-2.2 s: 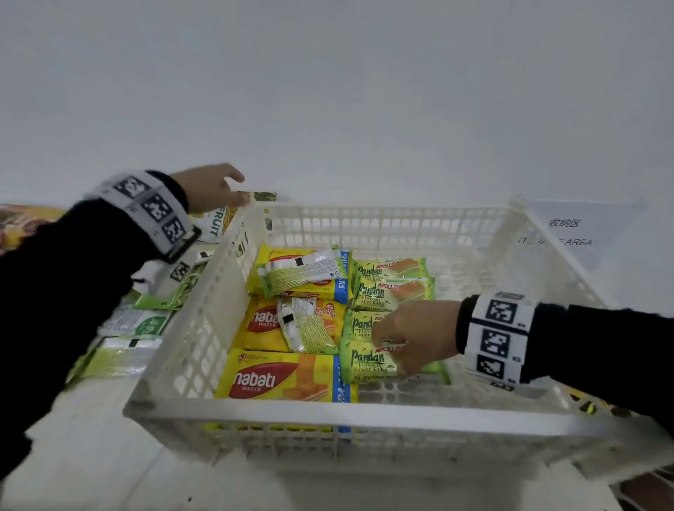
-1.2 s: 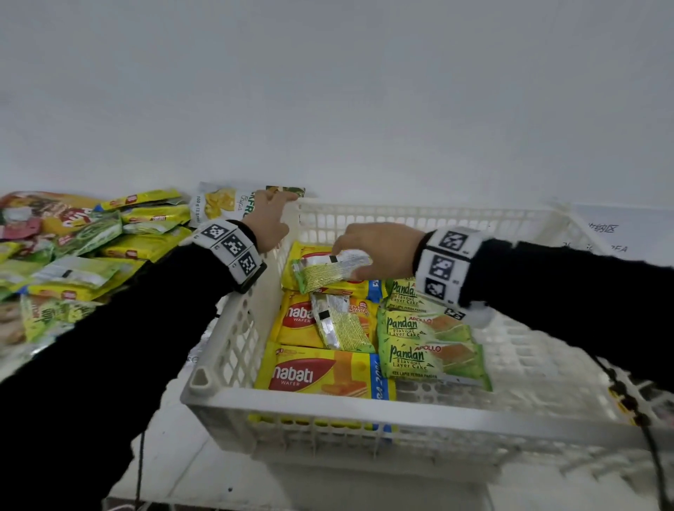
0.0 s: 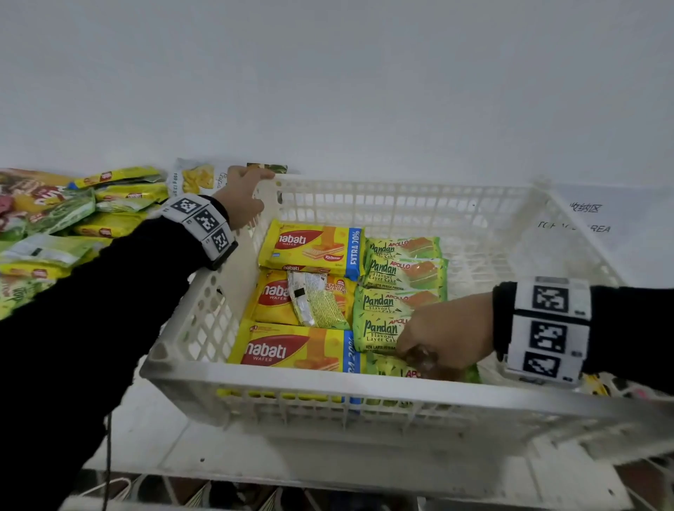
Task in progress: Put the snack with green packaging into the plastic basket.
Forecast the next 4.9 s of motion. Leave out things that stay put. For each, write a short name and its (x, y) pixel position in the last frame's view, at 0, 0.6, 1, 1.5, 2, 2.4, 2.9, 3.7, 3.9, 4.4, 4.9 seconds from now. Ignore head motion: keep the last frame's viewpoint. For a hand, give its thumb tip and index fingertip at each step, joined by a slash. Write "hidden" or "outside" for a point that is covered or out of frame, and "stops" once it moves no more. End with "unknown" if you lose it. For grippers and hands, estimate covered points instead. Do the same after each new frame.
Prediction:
green Pandan cake packet: (315, 300) (315, 300) (315, 300) (315, 300) (315, 300) (315, 300) (315, 300) (312, 301) (332, 235) (409, 248) (399, 252)
green Pandan cake packet: (395, 333) (403, 336) (407, 334) (412, 349) stops
green Pandan cake packet: (398, 303) (398, 303) (398, 303) (401, 307) (405, 315) stops
right hand: (422, 362)/(427, 373) (410, 344)/(370, 322) (407, 326)/(374, 324) (402, 311)/(368, 294) (394, 312)/(376, 293) (408, 282)/(371, 266) (402, 278)/(365, 265) (313, 275)/(277, 279) (345, 235)/(303, 225) (405, 233)/(392, 232) (391, 264)/(369, 242)

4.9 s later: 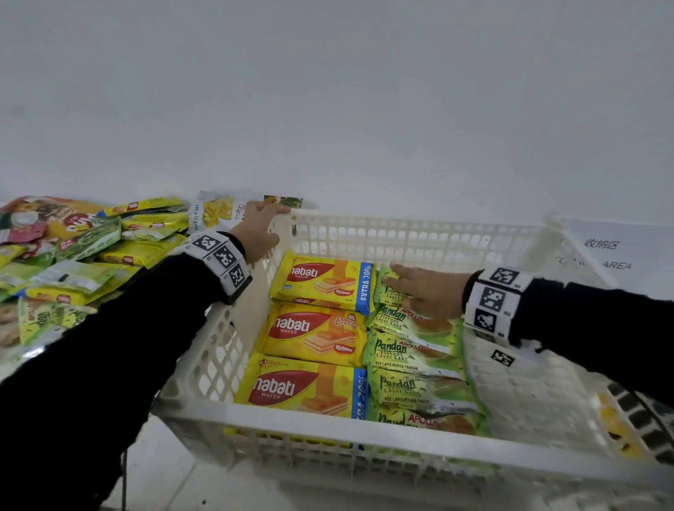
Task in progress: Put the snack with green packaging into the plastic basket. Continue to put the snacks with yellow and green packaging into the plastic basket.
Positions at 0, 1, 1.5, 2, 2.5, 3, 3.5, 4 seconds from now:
yellow Nabati wafer pack: hidden hidden hidden hidden hidden (79, 287) (79, 287) (105, 287)
green Pandan cake packet: hidden hidden hidden hidden hidden (61, 277) (61, 277) (106, 273)
left hand: (271, 234)/(286, 208) (271, 234)/(286, 207) (271, 234)/(286, 207) (271, 234)/(286, 206) (261, 225)/(266, 205) outside/(12, 187) (28, 308)/(62, 251) (80, 309)/(115, 258)
right hand: (402, 299)/(380, 275) (411, 290)/(394, 273) (416, 322)/(384, 293) (419, 313)/(386, 296) (431, 290)/(391, 295) (133, 200)/(126, 181) (119, 265)/(102, 218) (151, 265)/(123, 232)

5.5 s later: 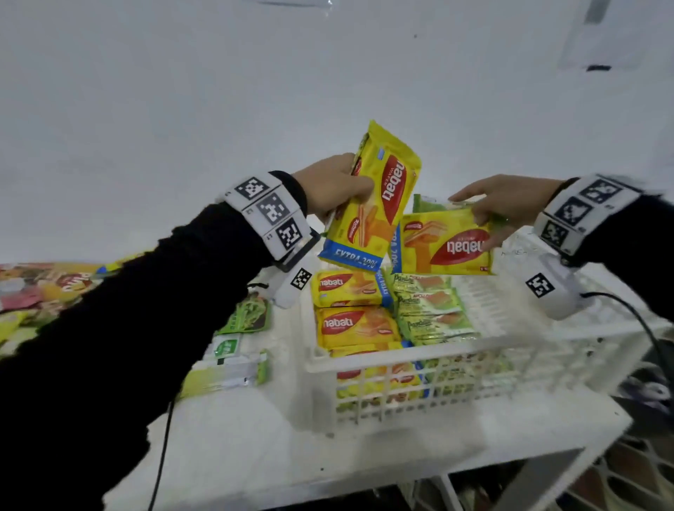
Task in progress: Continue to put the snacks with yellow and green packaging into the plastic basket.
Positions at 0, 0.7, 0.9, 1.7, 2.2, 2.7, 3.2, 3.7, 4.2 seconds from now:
yellow Nabati wafer pack: (371, 197) (435, 302) (434, 303) (429, 311) (366, 261) (357, 321) (360, 318) stops
yellow Nabati wafer pack: (442, 242) (500, 305) (500, 305) (500, 305) (500, 305) (500, 305) (500, 305) (500, 305) (481, 302)
green Pandan cake packet: (437, 205) (508, 270) (521, 271) (521, 271) (521, 271) hidden hidden hidden hidden
left hand: (369, 190)/(369, 187) (432, 292)/(424, 280) (432, 270)/(420, 255) (319, 261)/(309, 243) (306, 259)/(304, 239) stops
right hand: (484, 218)/(452, 207) (491, 269)/(482, 264) (478, 270)/(458, 245) (421, 310)/(386, 297) (378, 240)/(390, 226) (381, 316)/(404, 325) (388, 338)/(355, 296) (400, 303)/(372, 279) (458, 310)/(448, 275)

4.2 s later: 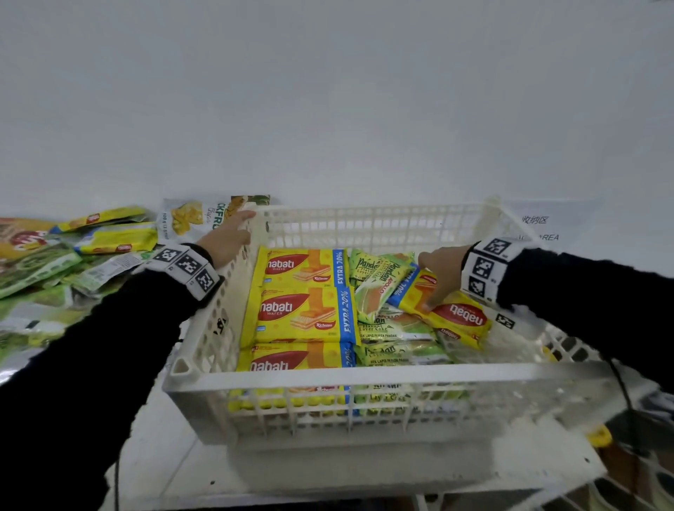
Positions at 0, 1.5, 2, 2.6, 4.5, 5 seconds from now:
yellow Nabati wafer pack: (442, 306) (304, 299) (316, 339) (317, 333) (298, 358) (298, 358)
green Pandan cake packet: (379, 287) hidden hidden hidden (391, 284) (339, 191)
left hand: (246, 239)/(257, 214) (246, 239)/(256, 215) (246, 240)/(256, 215) (246, 239)/(256, 214) (386, 284)/(383, 252) (332, 188)/(327, 173)
right hand: (420, 309)/(421, 265) (301, 268)/(313, 275) (340, 314)/(334, 301) (346, 299)/(338, 288) unknown

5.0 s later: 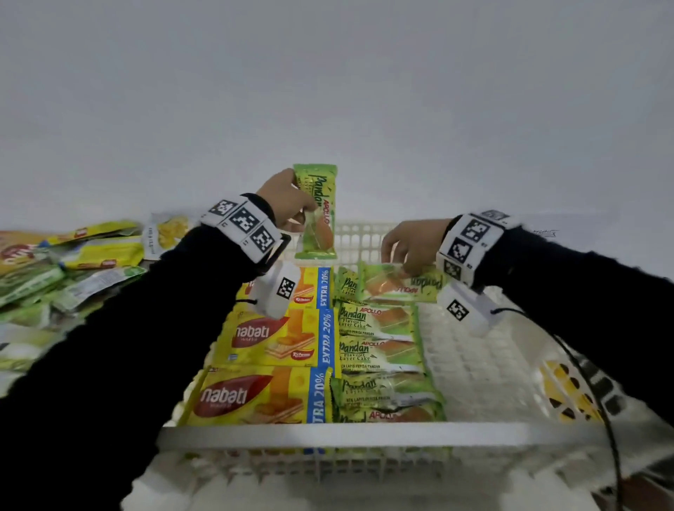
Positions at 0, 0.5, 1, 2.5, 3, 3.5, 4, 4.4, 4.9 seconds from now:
green Pandan cake packet: (316, 211) (316, 217) (320, 223) (333, 241) (345, 250) (359, 278) (376, 312) (392, 306) (394, 319)
green Pandan cake packet: (402, 282) (382, 317) (380, 323) (394, 367) (369, 333) (381, 358) (388, 360) stops
left hand: (313, 205)/(308, 190) (313, 196)/(306, 188) (305, 211)/(307, 181) (319, 230)/(325, 214) (332, 247)/(331, 231) (344, 269)/(345, 253) (352, 308)/(356, 296) (392, 320)/(398, 290) (398, 313)/(387, 293)
right hand: (406, 272)/(389, 266) (371, 294)/(365, 287) (376, 268)/(373, 263) (389, 338)/(355, 326) (376, 327)/(374, 316) (402, 347)/(348, 343) (414, 277)/(376, 285) (406, 245)/(394, 211) (406, 250)/(397, 210)

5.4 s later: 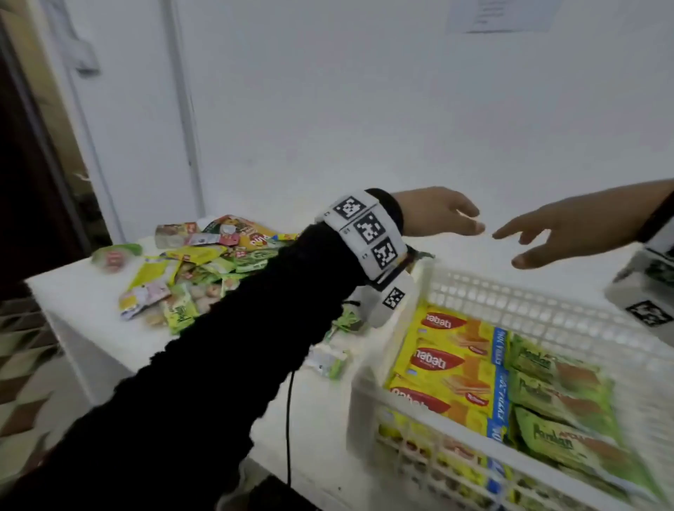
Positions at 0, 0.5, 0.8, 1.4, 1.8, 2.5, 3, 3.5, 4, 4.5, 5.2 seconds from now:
bunch of green and silver cake packets: (254, 318) (254, 318) (254, 318) (265, 313) (263, 309) (259, 283) (298, 225) (472, 270) (457, 370) (458, 382) (458, 382)
bunch of green vegetable snack pouches: (336, 308) (336, 308) (336, 308) (328, 303) (326, 294) (331, 264) (355, 193) (561, 280) (520, 352) (522, 378) (522, 378)
green Pandan cake packet: hidden hidden hidden hidden hidden hidden hidden hidden hidden (539, 338) (566, 345)
left hand: (482, 222)/(473, 208) (229, 287)/(246, 238) (237, 327)/(270, 275) (244, 324)/(275, 289) (248, 310)/(271, 286) (241, 273)/(258, 245) (279, 220)/(285, 203) (454, 265)/(470, 240) (479, 328)/(500, 297) (472, 258)/(470, 242) (422, 279)/(433, 264)
right hand: (500, 260)/(485, 232) (271, 252)/(290, 213) (288, 307)/(321, 264) (309, 309)/(330, 288) (315, 300)/(323, 293) (344, 241)/(343, 235) (391, 141)/(389, 134) (589, 224)/(572, 211) (505, 293)/(493, 302) (542, 313)/(535, 316) (595, 345)/(586, 327)

